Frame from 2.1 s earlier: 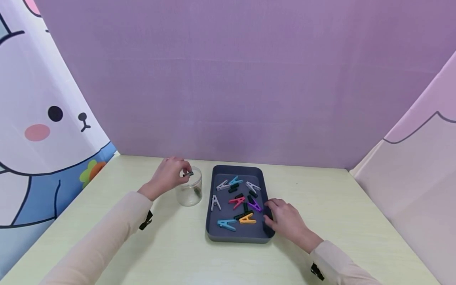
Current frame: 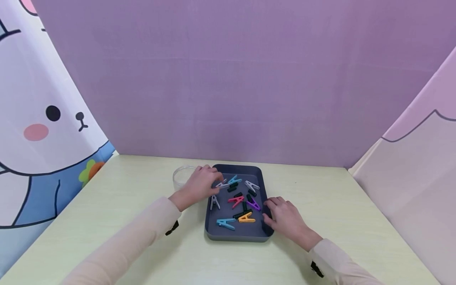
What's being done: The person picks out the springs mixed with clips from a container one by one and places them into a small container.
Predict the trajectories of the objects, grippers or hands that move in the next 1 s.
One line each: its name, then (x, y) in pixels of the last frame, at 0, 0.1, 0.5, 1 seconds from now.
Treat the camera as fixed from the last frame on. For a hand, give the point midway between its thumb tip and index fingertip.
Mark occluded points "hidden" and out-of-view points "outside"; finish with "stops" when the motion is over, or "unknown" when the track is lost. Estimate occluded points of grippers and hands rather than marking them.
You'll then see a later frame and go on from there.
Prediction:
left hand: (220, 186) (223, 189) (227, 193) (229, 191)

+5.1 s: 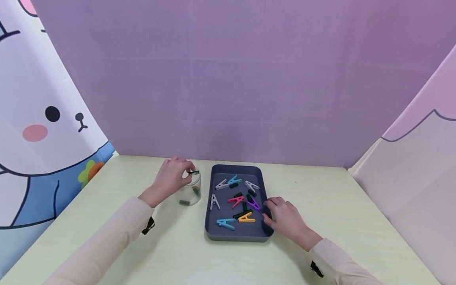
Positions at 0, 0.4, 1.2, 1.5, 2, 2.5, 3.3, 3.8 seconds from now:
small black spring: (194, 173) (192, 174) (193, 191) stops
left hand: (190, 174) (188, 174) (187, 175) (188, 175) (191, 173) (202, 174) (223, 194) (234, 208)

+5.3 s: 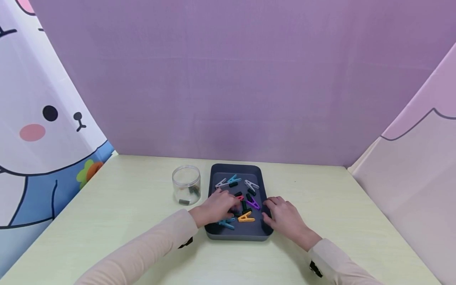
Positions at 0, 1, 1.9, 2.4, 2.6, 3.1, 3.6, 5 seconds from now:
small black spring: (237, 214) (230, 201) (201, 173) (192, 172) (190, 174) (187, 174) hidden hidden
left hand: (235, 215) (229, 202) (199, 174) (188, 174) (187, 174) (188, 175) (189, 175) (218, 185)

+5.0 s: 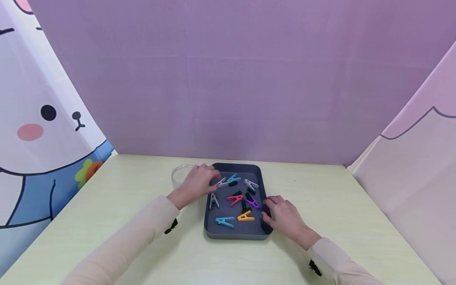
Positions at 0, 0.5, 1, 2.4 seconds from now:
left hand: (217, 184) (227, 192) (233, 192) unknown

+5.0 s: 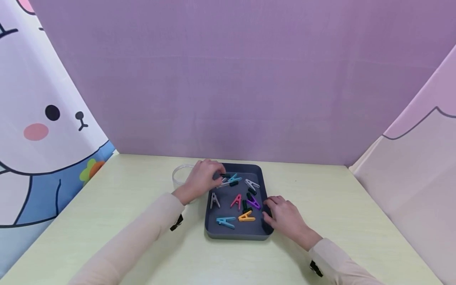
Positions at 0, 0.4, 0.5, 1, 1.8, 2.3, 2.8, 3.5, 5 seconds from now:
small black spring: (225, 175) (214, 171) (207, 170) (195, 168) (189, 175) hidden hidden hidden hidden
left hand: (222, 177) (210, 172) (204, 171) (191, 169) (186, 174) (187, 173) (192, 171) (213, 184) (244, 202)

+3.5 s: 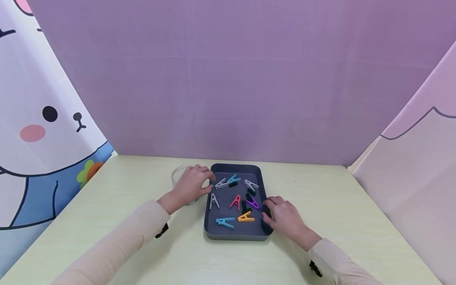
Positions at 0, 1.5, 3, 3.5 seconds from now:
left hand: (212, 185) (244, 202) (241, 205) unknown

